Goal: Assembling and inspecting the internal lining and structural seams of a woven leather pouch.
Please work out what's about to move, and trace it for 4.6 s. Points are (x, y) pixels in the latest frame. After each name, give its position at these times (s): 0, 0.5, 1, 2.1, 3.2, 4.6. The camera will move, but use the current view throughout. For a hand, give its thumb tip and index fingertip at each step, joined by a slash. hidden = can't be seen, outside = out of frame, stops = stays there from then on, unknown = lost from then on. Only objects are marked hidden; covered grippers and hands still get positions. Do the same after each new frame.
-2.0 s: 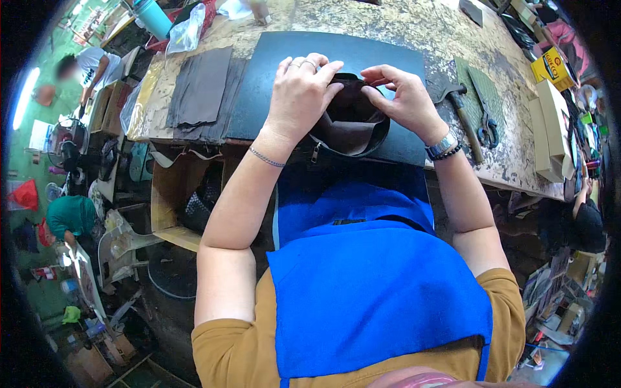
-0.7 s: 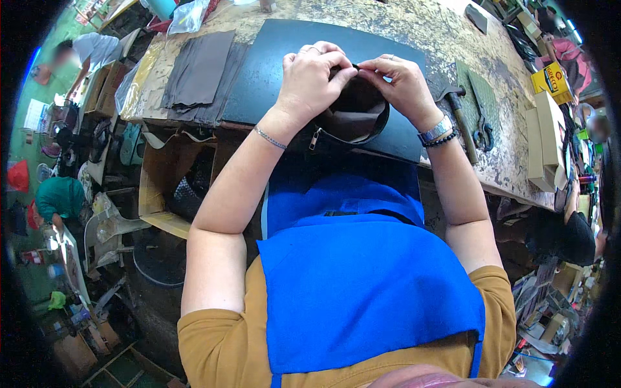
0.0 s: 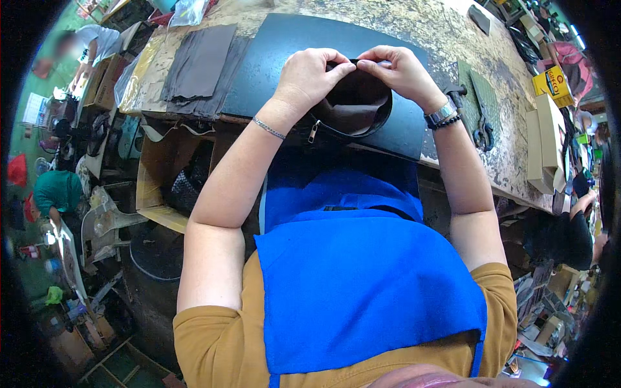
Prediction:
black woven leather zip pouch: (353, 102) (351, 101) (320, 76) (321, 85) (324, 103) (329, 112)
left hand: (351, 67)/(342, 62) (337, 69)/(328, 65) (310, 46)/(319, 37) (324, 57)/(317, 55) (334, 70)/(328, 67) (329, 79)/(328, 72)
right hand: (360, 65)/(360, 62) (362, 59)/(362, 59) (362, 62)/(364, 67) (361, 64)/(362, 66) (352, 82)/(356, 84) (353, 89)/(353, 87)

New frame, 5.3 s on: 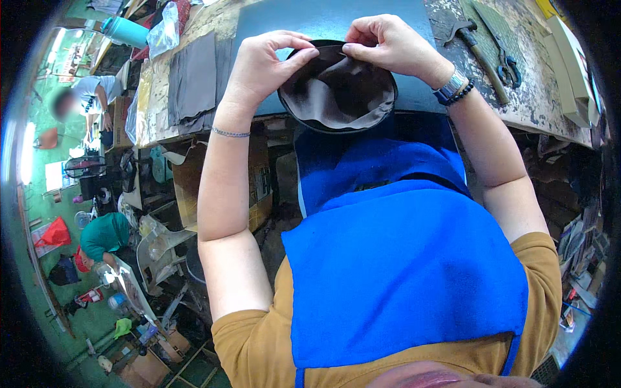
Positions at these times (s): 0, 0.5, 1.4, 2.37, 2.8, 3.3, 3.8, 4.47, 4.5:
black woven leather zip pouch: (338, 87) (339, 90) (339, 87) (348, 28) (353, 71) (347, 93) (348, 86) stops
left hand: (312, 54)/(307, 48) (316, 51)/(312, 47) (306, 59)/(300, 52) (305, 27)/(285, 16) (322, 55)/(317, 44) (312, 73)/(317, 63) (308, 68)/(313, 53) (310, 66)/(302, 30) (311, 66)/(302, 29)
right hand: (344, 51)/(347, 48) (333, 43)/(337, 38) (330, 46)/(327, 38) (387, 8)/(384, 1) (383, 90)/(388, 79) (339, 53)/(340, 35) (347, 71)/(353, 66) (341, 46)/(343, 41) (341, 46)/(344, 41)

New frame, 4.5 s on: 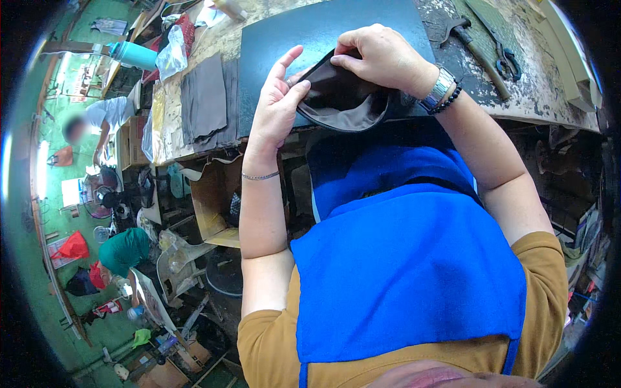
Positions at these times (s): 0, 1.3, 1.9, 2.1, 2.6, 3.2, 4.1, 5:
black woven leather zip pouch: (346, 95) (354, 91) (348, 96) (351, 98) (352, 89) (350, 91) (353, 87) (338, 78)
left hand: (312, 83)/(301, 47) (325, 73)/(322, 42) (314, 77)/(306, 53) (312, 72)/(303, 50) (312, 73)/(305, 44) (321, 69)/(313, 41) (329, 60)/(331, 33) (308, 45)/(320, 30)
right hand: (339, 59)/(341, 54) (360, 55)/(364, 51) (343, 65)/(352, 57) (341, 79)/(350, 70) (344, 55)/(353, 47) (341, 57)/(351, 50) (363, 50)/(373, 46) (346, 33)/(351, 28)

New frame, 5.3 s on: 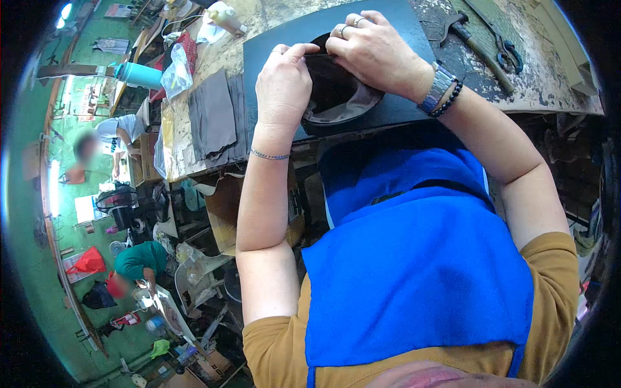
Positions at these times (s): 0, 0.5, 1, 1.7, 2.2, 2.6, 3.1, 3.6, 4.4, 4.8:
black woven leather zip pouch: (339, 87) (337, 84) (332, 79) (335, 82) (339, 81) (344, 81) (351, 84) (360, 84) (369, 85) (364, 83)
left hand: (302, 56)/(313, 48) (299, 56)/(302, 42) (307, 57)/(301, 33) (320, 49)/(313, 27) (323, 37)/(318, 21) (337, 36)/(333, 18) (338, 37)/(337, 23) (341, 41)/(353, 37) (338, 40)/(349, 36) (338, 37)/(345, 33)
right hand: (338, 57)/(334, 46) (336, 46)/(344, 37) (336, 34)/(345, 31) (337, 33)/(347, 30) (349, 38)/(356, 33) (353, 28)/(359, 26) (366, 33)/(362, 13) (373, 34)/(370, 24) (372, 38)/(368, 36) (365, 34)/(368, 30)

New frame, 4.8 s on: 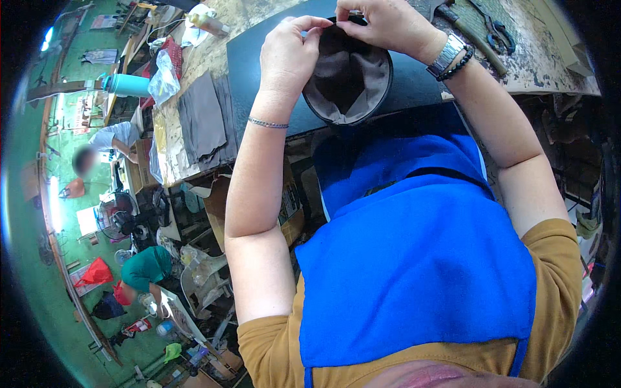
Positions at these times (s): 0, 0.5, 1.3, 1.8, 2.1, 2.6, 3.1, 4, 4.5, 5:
black woven leather zip pouch: (348, 74) (351, 71) (355, 80) (350, 85) (353, 85) (340, 85) (337, 73) (328, 57) (336, 55) (324, 61)
left hand: (318, 29)/(326, 24) (320, 29)/(316, 11) (321, 35)/(316, 32) (333, 39)/(328, 32) (325, 35)/(314, 34) (371, 136)/(363, 120) (364, 117)/(356, 106) (315, 81)/(280, 70) (340, 88)/(320, 73) (357, 89)/(353, 63)
right hand: (344, 24)/(348, 20) (347, 19)/(350, 14) (348, 15)/(355, 0) (348, 27)/(344, 16) (333, 22)/(328, 7) (380, 123)/(373, 110) (379, 110)/(376, 98) (409, 48)/(383, 20) (388, 59)/(376, 46) (379, 74)/(367, 67)

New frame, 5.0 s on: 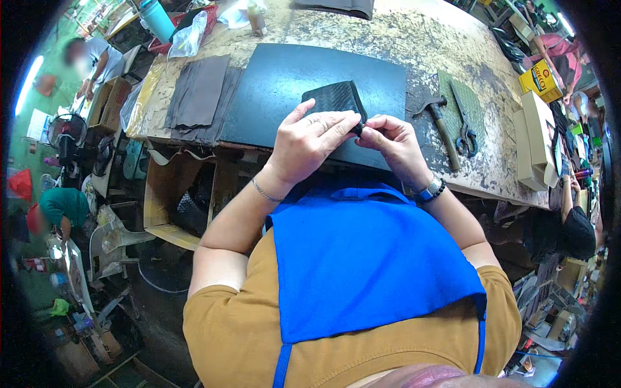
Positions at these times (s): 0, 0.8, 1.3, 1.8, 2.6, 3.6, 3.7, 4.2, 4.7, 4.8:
black woven leather zip pouch: (336, 105) (345, 118) (135, 135) hidden hidden hidden hidden hidden hidden hidden
brown fabric lining piece: (199, 92) (199, 92) (199, 92) (199, 92) (199, 92) (211, 91) (213, 90) (212, 109) (240, 164) (291, 139)
left hand: (348, 135)/(357, 117) (329, 137)/(329, 121) (118, 194)/(118, 190) (180, 178)/(164, 179) (196, 102)/(183, 99) (209, 66)/(199, 68) (211, 66)/(203, 64) (212, 95)/(211, 88) (194, 109)/(193, 106) (206, 104)/(201, 95)
right hand: (367, 133)/(361, 124) (365, 127)/(364, 123) (378, 164)/(374, 148) (383, 161)/(380, 148) (377, 161)/(376, 150) (378, 162)/(376, 150) (380, 162)/(378, 150) (234, 105)/(225, 71) (252, 149)/(250, 143) (318, 106)/(315, 102)

